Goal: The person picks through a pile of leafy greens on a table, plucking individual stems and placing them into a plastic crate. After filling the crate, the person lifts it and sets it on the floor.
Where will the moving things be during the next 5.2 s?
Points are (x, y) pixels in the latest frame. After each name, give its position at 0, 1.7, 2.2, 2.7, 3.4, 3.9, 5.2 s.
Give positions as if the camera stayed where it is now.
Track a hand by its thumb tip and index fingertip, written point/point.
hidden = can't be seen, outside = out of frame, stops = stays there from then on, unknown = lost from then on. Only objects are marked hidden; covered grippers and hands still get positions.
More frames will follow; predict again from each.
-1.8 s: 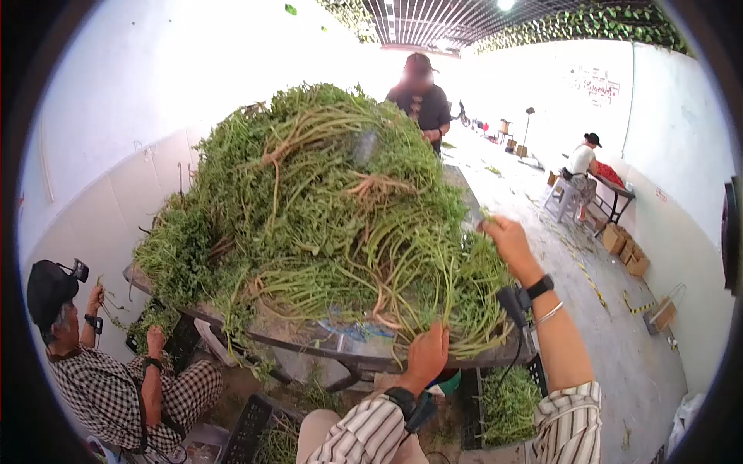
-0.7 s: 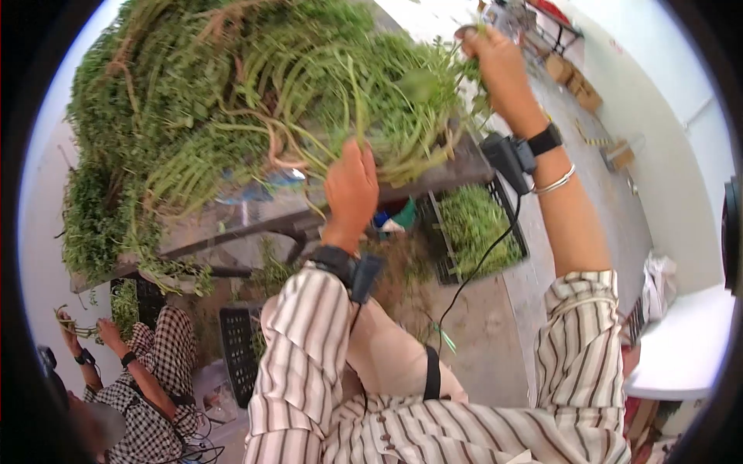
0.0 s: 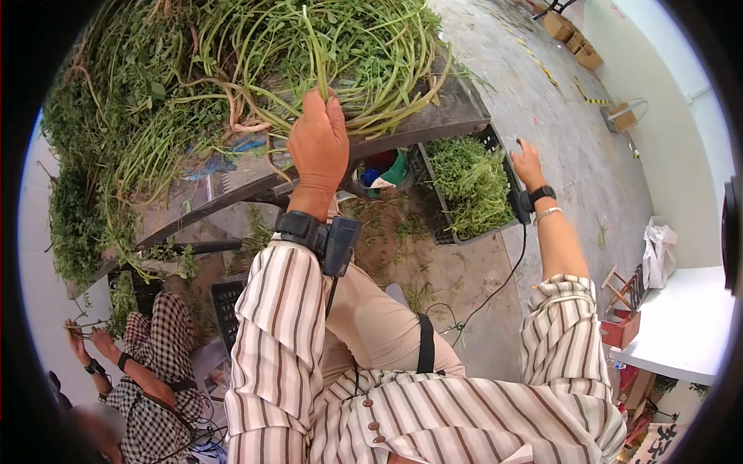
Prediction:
long-stemmed green plant with pink root: (319, 72) hidden hidden hidden (315, 63) (335, 65) (334, 67)
branching leafy sprig: hidden hidden hidden hidden (454, 197) (505, 184) (531, 189)

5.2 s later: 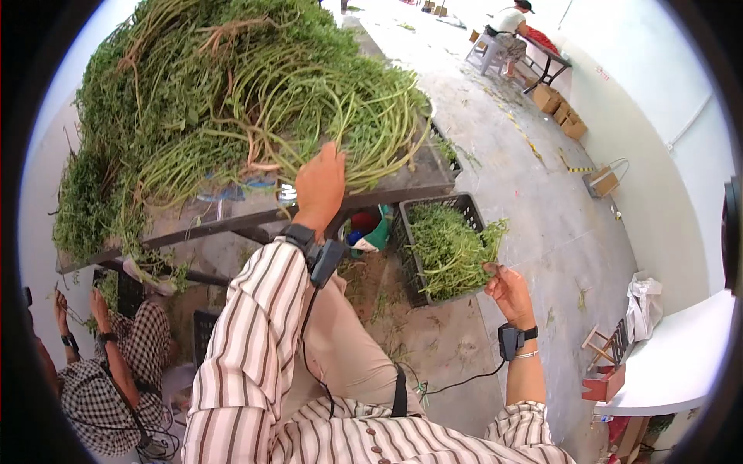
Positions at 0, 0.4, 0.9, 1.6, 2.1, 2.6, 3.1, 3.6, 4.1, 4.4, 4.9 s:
branching leafy sprig: (488, 244) (497, 238) (498, 234) (467, 249) (459, 245) (470, 255) (438, 250) (490, 236) hidden hidden hidden
left hand: (344, 155)/(332, 151) (335, 160)/(322, 140) (440, 258)/(433, 229) (430, 257)/(434, 257) (434, 259)/(441, 262) (441, 275)/(437, 282) (426, 269)/(422, 278) (421, 266)/(417, 270) (423, 266)/(421, 245) (400, 195)/(394, 157) (353, 182)/(348, 156)
right hand: (503, 266)/(487, 267) (509, 262)/(493, 262) (511, 262)/(495, 265) (490, 270)/(481, 277) (464, 257)/(465, 251) (460, 253)/(456, 255) (432, 260)/(431, 251) (477, 245)/(480, 242) (471, 206)/(466, 203) (439, 176)/(431, 170) (399, 149)/(390, 146)

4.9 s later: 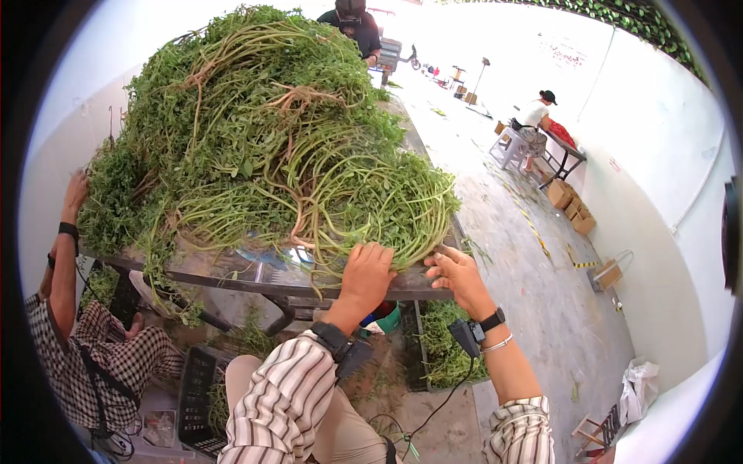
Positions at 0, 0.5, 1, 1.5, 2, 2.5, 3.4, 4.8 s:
long-stemmed green plant with pink root: (366, 226) (349, 222) (349, 231) (357, 228) (351, 236) (346, 233) (355, 227) (351, 231)
left hand: (391, 275)/(392, 251) (353, 266)/(360, 246) (341, 269)/(349, 247) (388, 262)/(389, 251) (385, 262)/(384, 258) (385, 264)/(384, 257) (377, 257)/(380, 234) (372, 257)/(373, 246)
right hand: (439, 254)/(430, 249) (432, 258)/(429, 250) (416, 263)/(417, 235) (409, 271)/(406, 253) (402, 231)/(397, 225) (381, 229)/(376, 223) (432, 200)/(430, 190) (433, 231)/(432, 222)

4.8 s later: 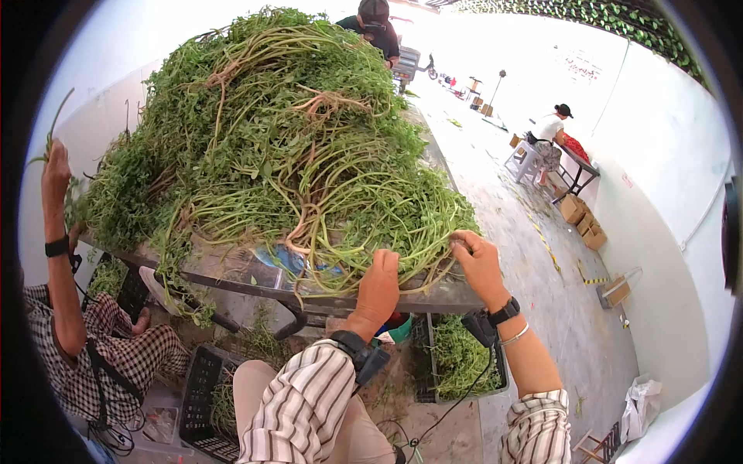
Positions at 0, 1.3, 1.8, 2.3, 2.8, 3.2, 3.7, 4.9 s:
small leafy tip: hidden hidden hidden (475, 248) (497, 265) (511, 276) hidden hidden
right hand: (456, 246)/(455, 236) (495, 219)/(497, 225) (431, 251)/(429, 239) (473, 228)/(465, 229) (445, 246)/(439, 238) (513, 268)/(511, 264) (474, 249)/(464, 228) (491, 299)/(490, 288)

